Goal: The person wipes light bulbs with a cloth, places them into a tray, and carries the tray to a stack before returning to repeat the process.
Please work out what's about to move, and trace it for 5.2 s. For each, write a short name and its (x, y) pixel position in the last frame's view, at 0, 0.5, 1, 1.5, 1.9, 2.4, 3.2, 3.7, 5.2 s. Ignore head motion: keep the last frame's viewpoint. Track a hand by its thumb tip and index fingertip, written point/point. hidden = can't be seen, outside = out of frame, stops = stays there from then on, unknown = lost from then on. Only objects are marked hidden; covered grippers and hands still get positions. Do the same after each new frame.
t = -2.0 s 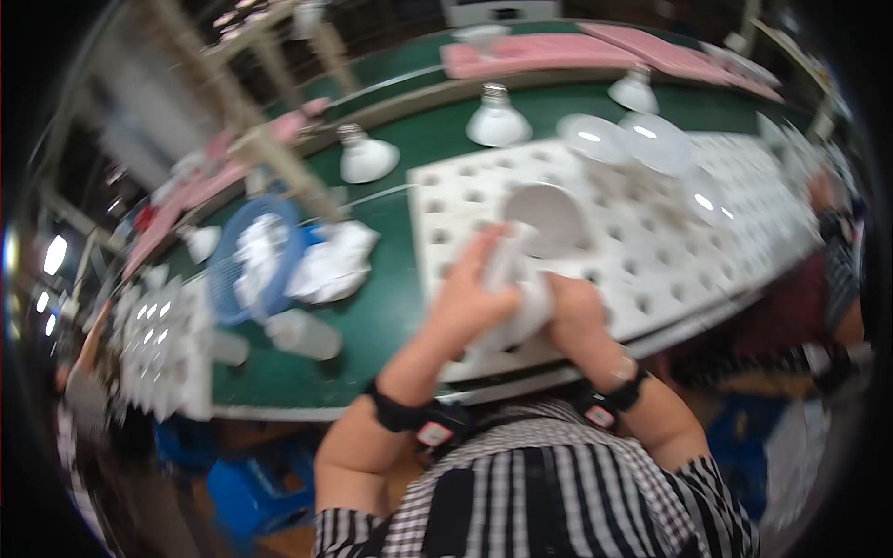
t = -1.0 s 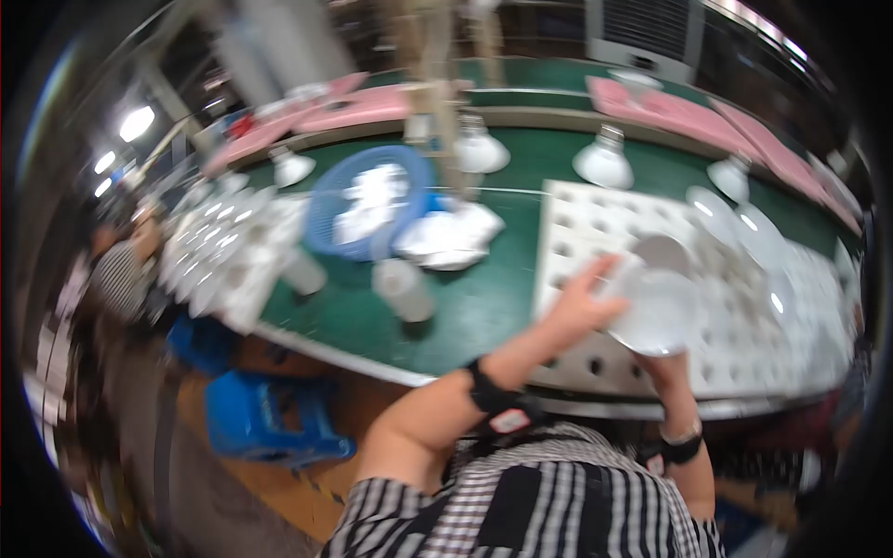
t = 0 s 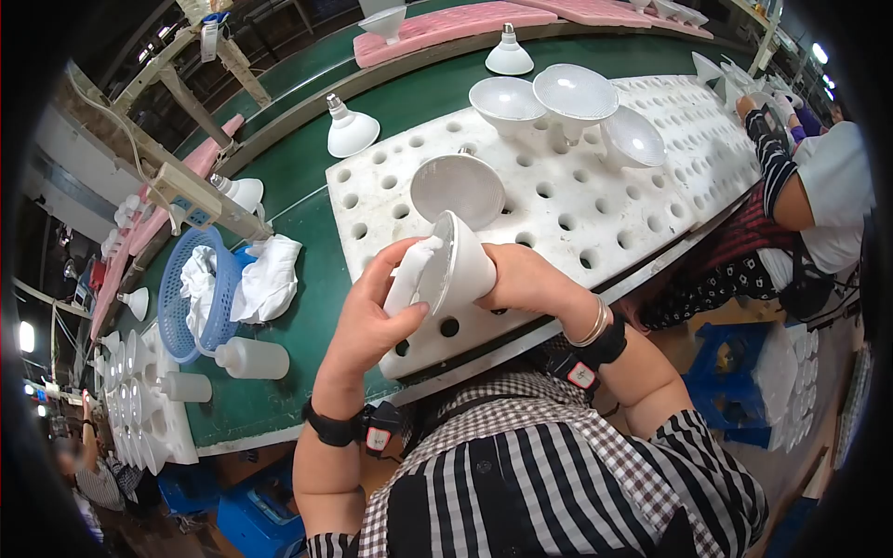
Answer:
white reflector light bulb: (462, 265) (454, 266) (453, 267) (449, 279) (453, 286) (463, 283) (471, 254) (488, 268) (465, 284)
small white wiping pad: (410, 275) (402, 278) (403, 279) (403, 278) (419, 255) (443, 268) (372, 274) (264, 250) (373, 254)
crumpled white cloth: (266, 279) (266, 279) (266, 279) (266, 279) (266, 279) (266, 279) (266, 279) (259, 281) (419, 252)
left hand: (430, 310)/(421, 240) (422, 313)/(414, 246) (417, 315)/(419, 250) (415, 309)/(415, 245) (428, 284)/(429, 223) (455, 292)/(456, 259) (390, 297)/(380, 270) (299, 268)/(274, 247) (395, 255)/(380, 225)
right hand: (480, 301)/(471, 272) (474, 302)/(466, 273) (476, 301)/(466, 274) (472, 298)/(470, 272) (468, 300)/(471, 280) (473, 294)/(476, 278) (487, 303)/(477, 280) (500, 310)/(491, 279) (495, 308)/(483, 269)

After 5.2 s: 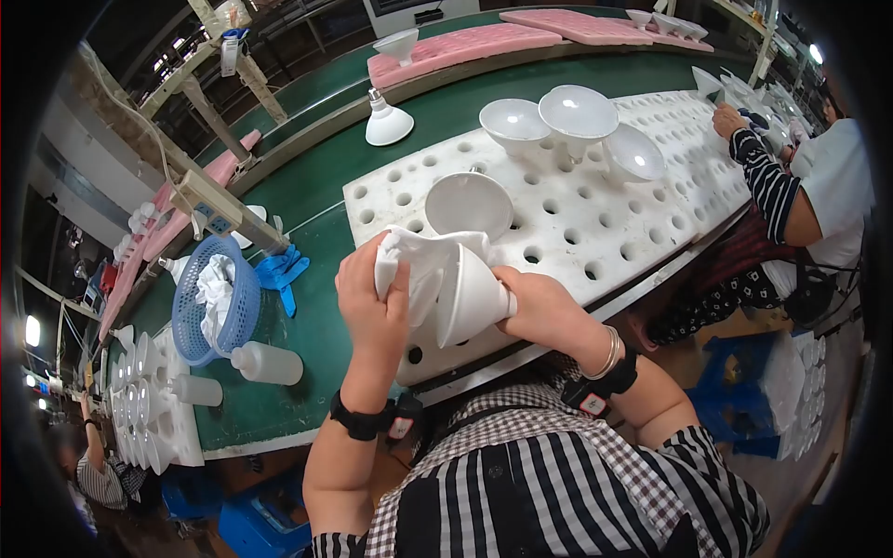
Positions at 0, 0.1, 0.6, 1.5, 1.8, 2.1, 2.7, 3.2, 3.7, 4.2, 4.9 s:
white reflector light bulb: (472, 296) (473, 290) (481, 311) (444, 300) (448, 296) (483, 268) (508, 268) (499, 288) (487, 287) (327, 184) (329, 187)
small white wiping pad: (386, 265) (416, 281) (438, 277) (342, 256) (339, 258) (366, 262) (375, 282) (367, 251) (384, 257) (256, 182) (305, 148)
crumpled white cloth: (428, 265) (439, 255) (427, 265) (421, 281) (413, 284) (427, 309) (424, 255) (405, 261) (440, 270) stops
left hand: (407, 267)/(393, 239) (426, 280)/(411, 246) (455, 280)/(444, 255) (378, 250)/(362, 234) (370, 249)/(357, 236) (381, 255)/(381, 235) (403, 289)/(383, 245) (398, 247)/(396, 231) (429, 271)/(417, 237) (279, 170)/(268, 160) (315, 153)/(301, 141)
right hand: (499, 318)/(488, 282) (502, 313)/(490, 276) (480, 311)/(475, 276) (488, 313)/(476, 250) (459, 351)/(475, 242) (490, 323)/(503, 215) (512, 298)/(532, 219) (541, 274)/(496, 256) (530, 279)/(492, 253) (496, 303)/(488, 270) (499, 296)/(491, 287)

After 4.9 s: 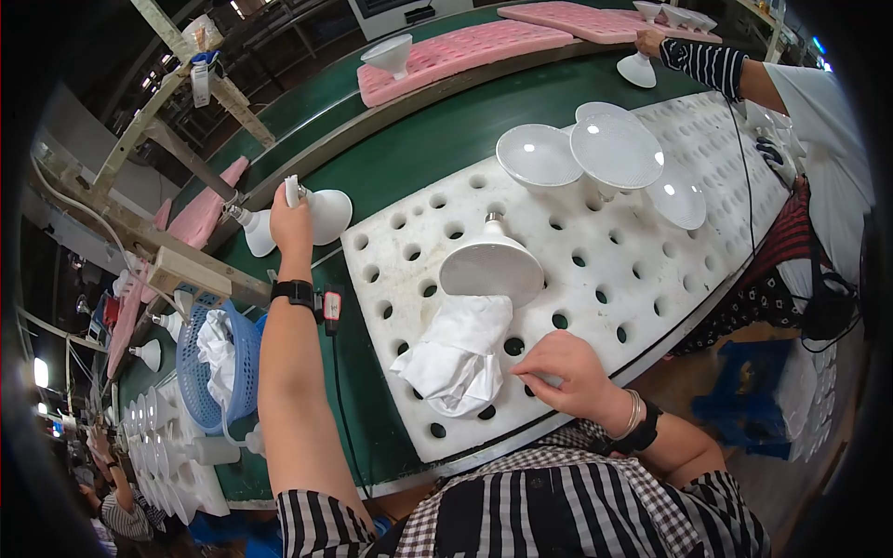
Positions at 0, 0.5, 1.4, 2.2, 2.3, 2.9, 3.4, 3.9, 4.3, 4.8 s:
white reflector light bulb: (325, 216) (174, 442) stops
white reflector light bulb: (491, 268) (491, 268) (485, 260) (527, 369) (523, 346) (522, 345) (533, 365) (540, 376) (517, 399) (510, 400)
small white wiping pad: (292, 191) (354, 264) hidden hidden hidden (474, 340) (459, 357) (447, 378) (445, 371) (463, 369)
crumpled white cloth: (458, 354) (458, 354) (450, 360) (467, 399) stops
left hand: (303, 196)/(286, 182) (362, 269)/(354, 243) (487, 399)/(468, 365) (514, 394)/(508, 355) (488, 379)/(480, 340) (470, 364)/(468, 327) (457, 352)/(456, 315) (475, 401)/(462, 347) (463, 387)/(471, 345) (496, 398)/(473, 345)
right hand: (527, 379)/(519, 373) (544, 366)/(534, 359) (491, 256)/(472, 230) (512, 366)/(502, 338) (517, 353)/(512, 317) (515, 355)/(517, 329) (521, 368)/(511, 331) (528, 380)/(512, 332) (511, 394)/(507, 373) (519, 372)/(524, 368)

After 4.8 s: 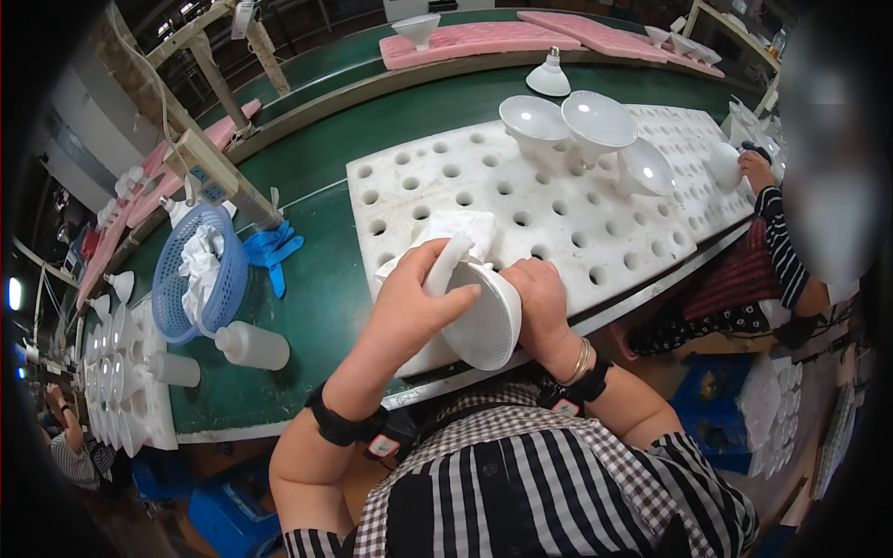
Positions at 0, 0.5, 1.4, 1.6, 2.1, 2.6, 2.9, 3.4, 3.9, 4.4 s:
white reflector light bulb: (484, 317) (486, 321) (487, 293) (489, 309) (488, 298) (464, 281) (452, 278) (457, 277) (462, 274) (496, 272)
small white wiping pad: (446, 265) (451, 272) (426, 258) (474, 276) (460, 272) (422, 249) (398, 246) (411, 243) (419, 237) (485, 272)
left hand: (475, 290)/(457, 250) (483, 305)/(459, 247) (442, 266)/(431, 234) (483, 293)/(475, 244) (476, 284)/(461, 240) (439, 262)/(432, 229) (416, 249)/(413, 224) (423, 251)/(416, 218) (431, 246)/(425, 215) (500, 286)/(480, 228)
right hand: (495, 292)/(500, 287) (499, 292)/(506, 290) (489, 297)/(493, 285) (488, 300)/(487, 283) (506, 312)/(499, 288) (497, 315)/(492, 266) (493, 299)/(484, 259) (500, 286)/(485, 253) (505, 278)/(489, 250) (492, 275)/(500, 246)

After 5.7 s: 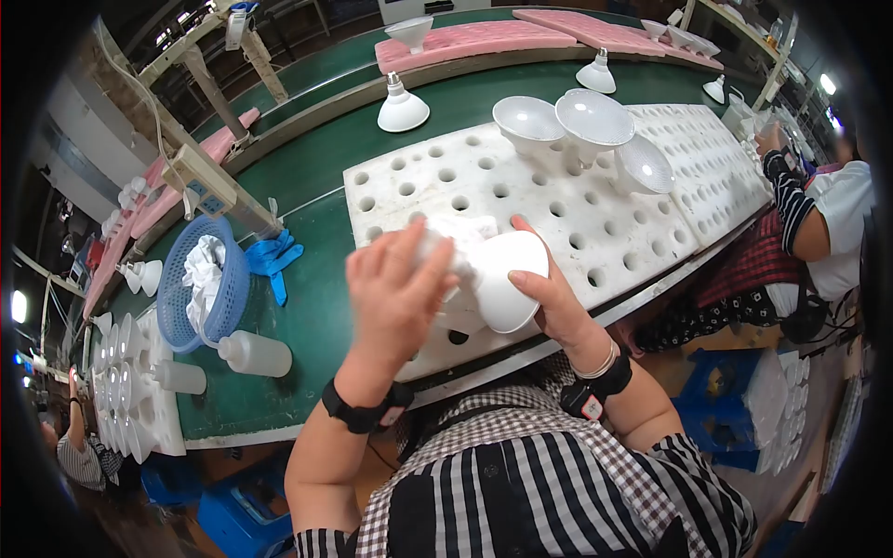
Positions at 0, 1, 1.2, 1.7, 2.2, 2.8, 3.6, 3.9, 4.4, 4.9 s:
white reflector light bulb: (505, 278) (500, 275) (516, 290) (520, 294) (338, 164) (311, 156) (377, 125) (388, 109) stops
white reflector light bulb: (594, 120) (594, 120) (594, 120) (594, 120) (594, 120) (594, 120) (594, 120) (594, 120) (597, 120) (591, 183)
small white wiping pad: (435, 254) (397, 257) (451, 260) (417, 268) (294, 210) (283, 166) (353, 131) (408, 168) (434, 265) (403, 270)
left hand: (448, 276)/(449, 243) (398, 223)/(419, 212) (462, 272)/(443, 209) (458, 282)/(458, 236) (284, 170)/(288, 175) (285, 146)/(276, 150) (366, 121)/(352, 118) (424, 183)/(413, 157) (460, 306)/(450, 252) (420, 284)/(415, 252)
right hand: (514, 272)/(511, 226) (529, 291)/(521, 215) (559, 231)/(478, 249) (565, 244)/(490, 249) (517, 274)/(504, 251) (533, 267)/(514, 253) (544, 264)/(521, 248) (546, 259)/(524, 244) (564, 163)/(588, 149) (566, 199)/(567, 170)

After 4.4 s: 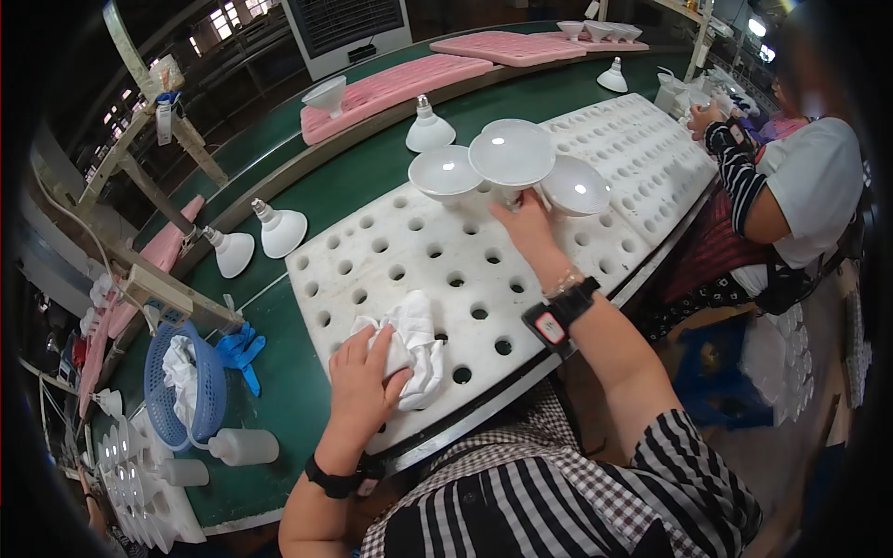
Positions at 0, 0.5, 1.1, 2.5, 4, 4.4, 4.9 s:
white reflector light bulb: (512, 156) (500, 244) (438, 362) (386, 353) (415, 370) (430, 343) (429, 382)
small white wiping pad: (377, 345) (347, 358) (395, 331) (374, 352) (323, 346) (328, 335) (340, 353)
left hand: (410, 377)/(388, 330) (365, 367)/(355, 339) (405, 364)/(398, 324) (405, 375)/(375, 333) (354, 347)/(354, 334) (335, 342)/(326, 305) (372, 375)/(374, 328)
right hand: (488, 207)/(512, 184) (485, 258)/(483, 226) (430, 359)/(426, 340) (402, 385)/(394, 348) (472, 325)/(422, 315) (494, 290)/(426, 294) (481, 292)/(409, 335)

